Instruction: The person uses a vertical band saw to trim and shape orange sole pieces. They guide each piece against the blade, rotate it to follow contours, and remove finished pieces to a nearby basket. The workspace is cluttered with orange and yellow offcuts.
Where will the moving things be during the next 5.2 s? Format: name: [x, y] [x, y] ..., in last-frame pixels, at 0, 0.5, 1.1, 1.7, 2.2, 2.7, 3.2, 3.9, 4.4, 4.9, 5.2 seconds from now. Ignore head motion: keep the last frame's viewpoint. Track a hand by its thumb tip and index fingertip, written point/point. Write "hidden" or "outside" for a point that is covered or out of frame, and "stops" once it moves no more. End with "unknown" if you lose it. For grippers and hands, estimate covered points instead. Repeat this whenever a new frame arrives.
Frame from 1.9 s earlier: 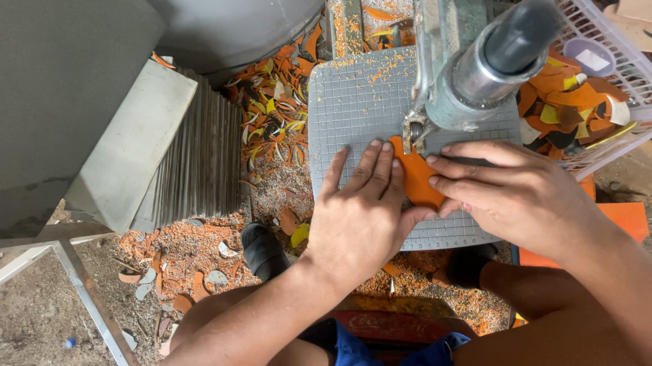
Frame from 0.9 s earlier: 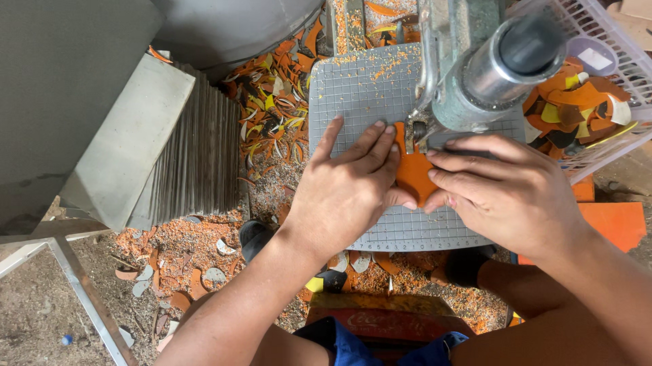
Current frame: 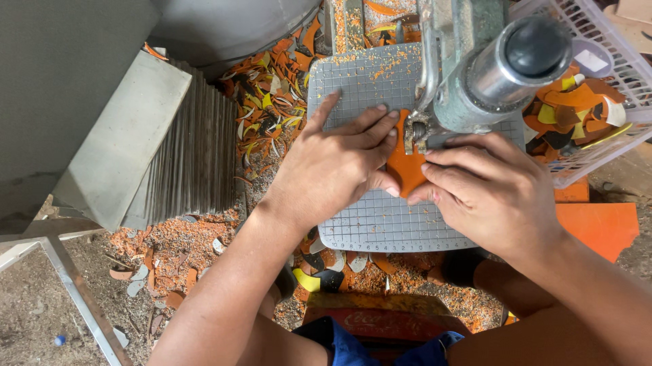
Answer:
curved orange sole piece: [405, 161] [400, 154] [398, 144] [399, 138] [398, 130] [397, 123] [399, 117] [399, 110] [368, 62] [378, 183] [447, 148]
left hand: [395, 195]/[390, 136] [387, 185]/[387, 135] [410, 183]/[383, 155] [405, 171]/[386, 145] [400, 163]/[386, 136] [398, 157]/[384, 130] [400, 150]/[386, 121] [396, 145]/[387, 112] [360, 100]/[344, 84] [333, 200]/[356, 185] [349, 215]/[344, 182]
right hand: [422, 192]/[428, 173] [416, 178]/[424, 169] [430, 178]/[444, 130] [423, 174]/[443, 132] [420, 168]/[444, 131] [427, 162]/[432, 133] [427, 161]/[431, 143] [425, 167]/[435, 145] [447, 147]/[456, 130] [442, 191]/[452, 168] [484, 170]/[495, 141]

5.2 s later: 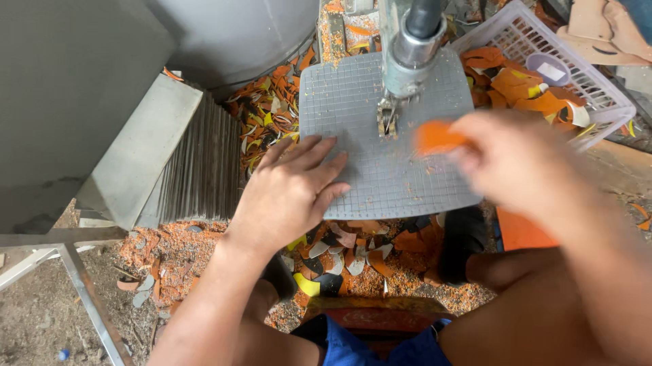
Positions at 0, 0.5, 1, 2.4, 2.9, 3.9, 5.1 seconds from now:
wide leaf-shaped orange sole piece: hidden hidden hidden [496, 206] [451, 179] [409, 165] [405, 162]
left hand: [345, 189]/[342, 159] [337, 204]/[332, 171] [343, 206]/[343, 173] [356, 198]/[358, 170] [358, 197]/[347, 180] [403, 221]/[385, 176] [416, 210]/[385, 171]
right hand: [475, 157]/[484, 129] [485, 194]/[480, 170] [406, 238]/[414, 214] [490, 214]/[473, 185] [475, 212]/[466, 172] [440, 206]/[431, 176] [456, 203]/[424, 167]

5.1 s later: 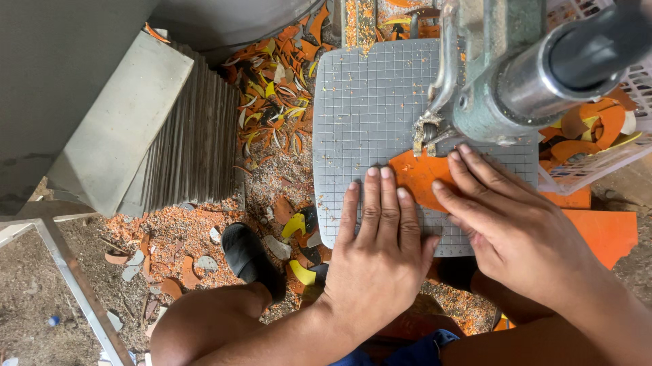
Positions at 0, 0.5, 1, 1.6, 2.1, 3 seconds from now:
wide leaf-shaped orange sole piece: [423, 179] [424, 176] [422, 174] [420, 168] [417, 164] [418, 163]
left hand: [433, 238]/[400, 190] [439, 240]/[396, 186] [434, 233]/[393, 179] [430, 225]/[392, 171] [424, 219]/[388, 166] [437, 216]/[394, 174]
right hand: [476, 227]/[444, 186] [453, 218]/[457, 196] [445, 211]/[448, 194] [441, 201]/[442, 188] [437, 197]/[436, 184] [462, 177]/[459, 138]

